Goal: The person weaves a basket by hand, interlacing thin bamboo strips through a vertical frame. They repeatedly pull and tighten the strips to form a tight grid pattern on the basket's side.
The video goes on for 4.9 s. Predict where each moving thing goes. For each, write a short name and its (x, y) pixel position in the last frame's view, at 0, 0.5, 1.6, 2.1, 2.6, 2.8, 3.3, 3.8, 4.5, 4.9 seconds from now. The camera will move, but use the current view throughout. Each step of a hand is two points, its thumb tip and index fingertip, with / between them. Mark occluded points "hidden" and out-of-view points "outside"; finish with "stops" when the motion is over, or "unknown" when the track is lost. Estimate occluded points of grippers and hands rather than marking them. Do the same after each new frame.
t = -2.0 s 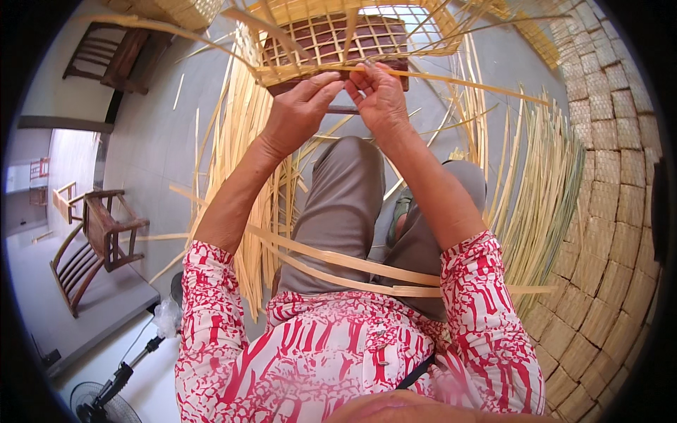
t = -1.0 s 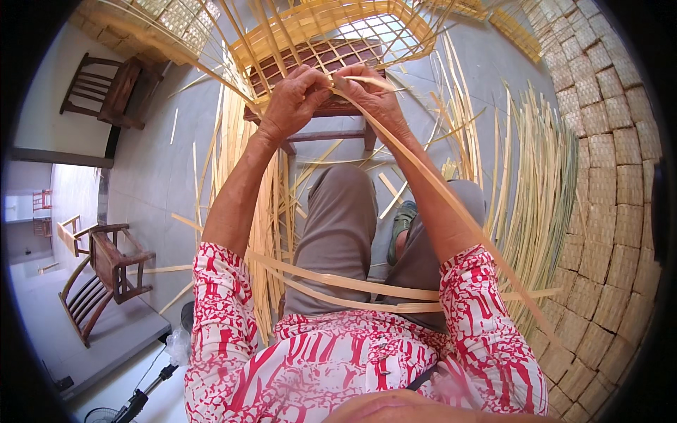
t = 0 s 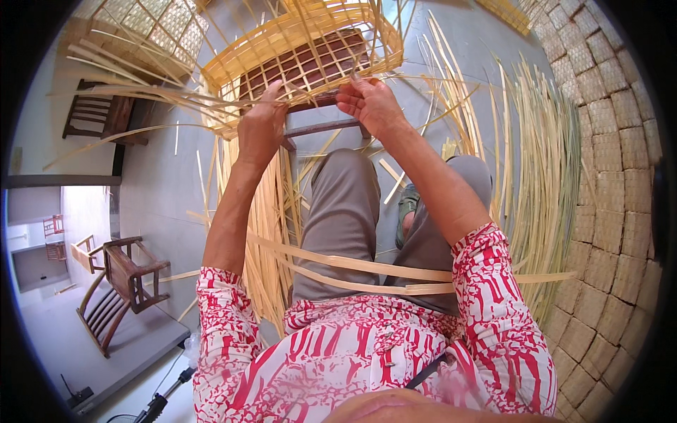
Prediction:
unfinished woven bamboo basket: (301, 66) (292, 70) (285, 62) (288, 59) (280, 57) (279, 59) (281, 58) (280, 57) (272, 56) (274, 54)
long flat bamboo weaving strip: (405, 87) (432, 76) (423, 46) (314, 26) (442, 75) (442, 79) (448, 99) (453, 103) (457, 125) (433, 162)
thin bamboo weaving strip: (407, 76) hidden hidden (432, 70) hidden hidden hidden hidden (339, 55) (380, 52)
left hand: (282, 107)/(279, 87) (324, 97)/(323, 85) (314, 67)/(310, 66) (300, 101)/(299, 84) (335, 76)/(334, 72) (336, 78)/(332, 75) (337, 79)/(333, 76) (335, 75)/(331, 71) (333, 78)/(328, 72) (336, 69)/(331, 62)
right hand: (355, 75)/(354, 81) (366, 91)/(369, 81) (363, 67)/(344, 67) (371, 87)/(368, 78) (400, 68)/(398, 65) (372, 62)/(377, 51) (356, 57)/(371, 57) (363, 59)/(361, 43) (345, 59)/(339, 35) (356, 47)/(349, 48)

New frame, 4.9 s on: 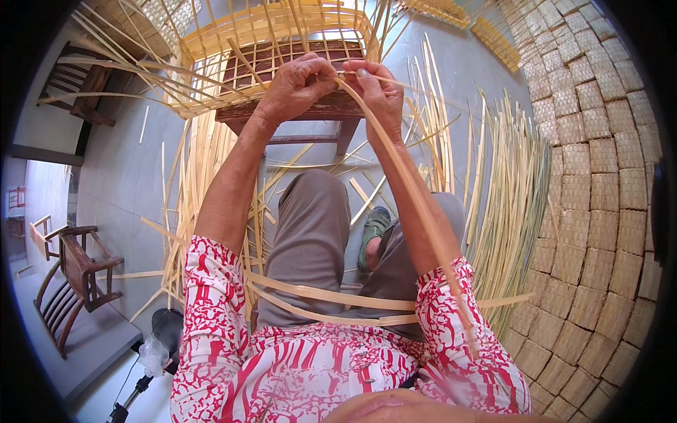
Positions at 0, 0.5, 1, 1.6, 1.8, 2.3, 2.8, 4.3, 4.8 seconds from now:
unfinished woven bamboo basket: (275, 58) (273, 55) (270, 67) (249, 58) (249, 57) (253, 54) (256, 52) (316, 103) (329, 130)
long flat bamboo weaving strip: (413, 192) (401, 152) (399, 106) (418, 121) (427, 143) (432, 151) (437, 132) (412, 118) (414, 112)
left hand: (333, 86)/(331, 78) (330, 81)/(332, 76) (279, 114)/(280, 106) (339, 103)/(338, 101) (337, 104)/(336, 99) (337, 104)/(340, 99) (333, 101)/(333, 96) (310, 118)/(309, 110) (308, 145)/(315, 139)
right hand: (360, 69)/(352, 67) (342, 85)/(348, 79) (361, 97)/(354, 98) (353, 115)/(354, 95) (344, 100)/(342, 76) (344, 88)/(357, 51) (338, 82)/(346, 79) (330, 116)/(337, 111) (333, 136)/(349, 127)

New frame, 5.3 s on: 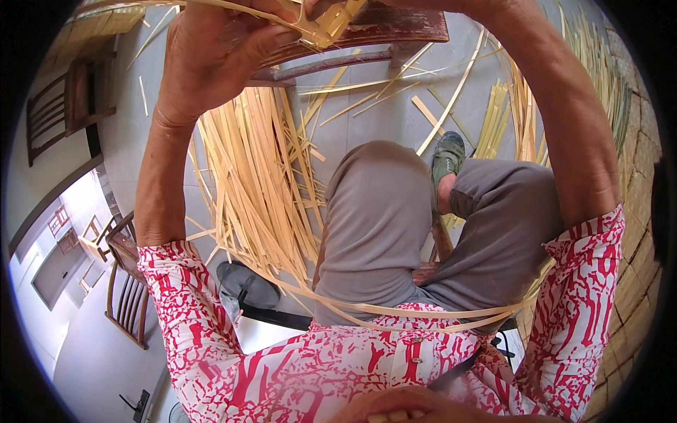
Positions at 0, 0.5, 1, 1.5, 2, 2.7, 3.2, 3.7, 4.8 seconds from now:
unfinished woven bamboo basket: (323, 16) outside outside outside outside outside outside outside outside
long flat bamboo weaving strip: outside outside outside (423, 72) (422, 70) (428, 1) outside (149, 7) (288, 4)
left hand: (278, 30)/outside (286, 19)/(277, 1) (273, 18)/(272, 16) (274, 16)/(272, 15) (273, 19)/(273, 19) (278, 12)/(277, 14) (278, 2)/(273, 7) (293, 5)/(285, 10) (223, 34)/(211, 21)
right hand: (317, 7)/outside outside outside outside outside outside outside outside outside

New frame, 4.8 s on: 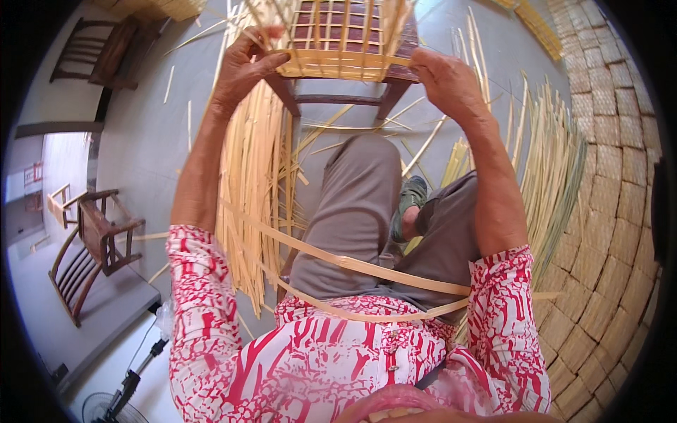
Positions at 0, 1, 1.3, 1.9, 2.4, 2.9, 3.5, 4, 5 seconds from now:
unfinished woven bamboo basket: (338, 32) (350, 55) (356, 68) (357, 90) (354, 20) (361, 2) (349, 13) stops
long flat bamboo weaving strip: (354, 57) (365, 69) (364, 73) (369, 105) hidden hidden (348, 58) (345, 56) (364, 59)
thin bamboo weaving strip: (400, 61) hidden hidden hidden hidden hidden hidden hidden (496, 16)
left hand: (288, 57)/(280, 37) (357, 69)/(363, 56) (351, 71)/(355, 64) (348, 107)/(357, 101) (307, 81)/(320, 51) (305, 60)/(309, 43) (338, 66)/(344, 46) (338, 64)/(338, 52) (328, 61)/(325, 57)
right hand: (420, 67)/(418, 65) (376, 77)/(376, 71) (379, 76)/(384, 75) (371, 93)/(382, 83) (349, 87)/(352, 69) (338, 66)/(354, 59) (361, 72)/(350, 61) (361, 78)/(346, 65) (377, 36)/(367, 22)

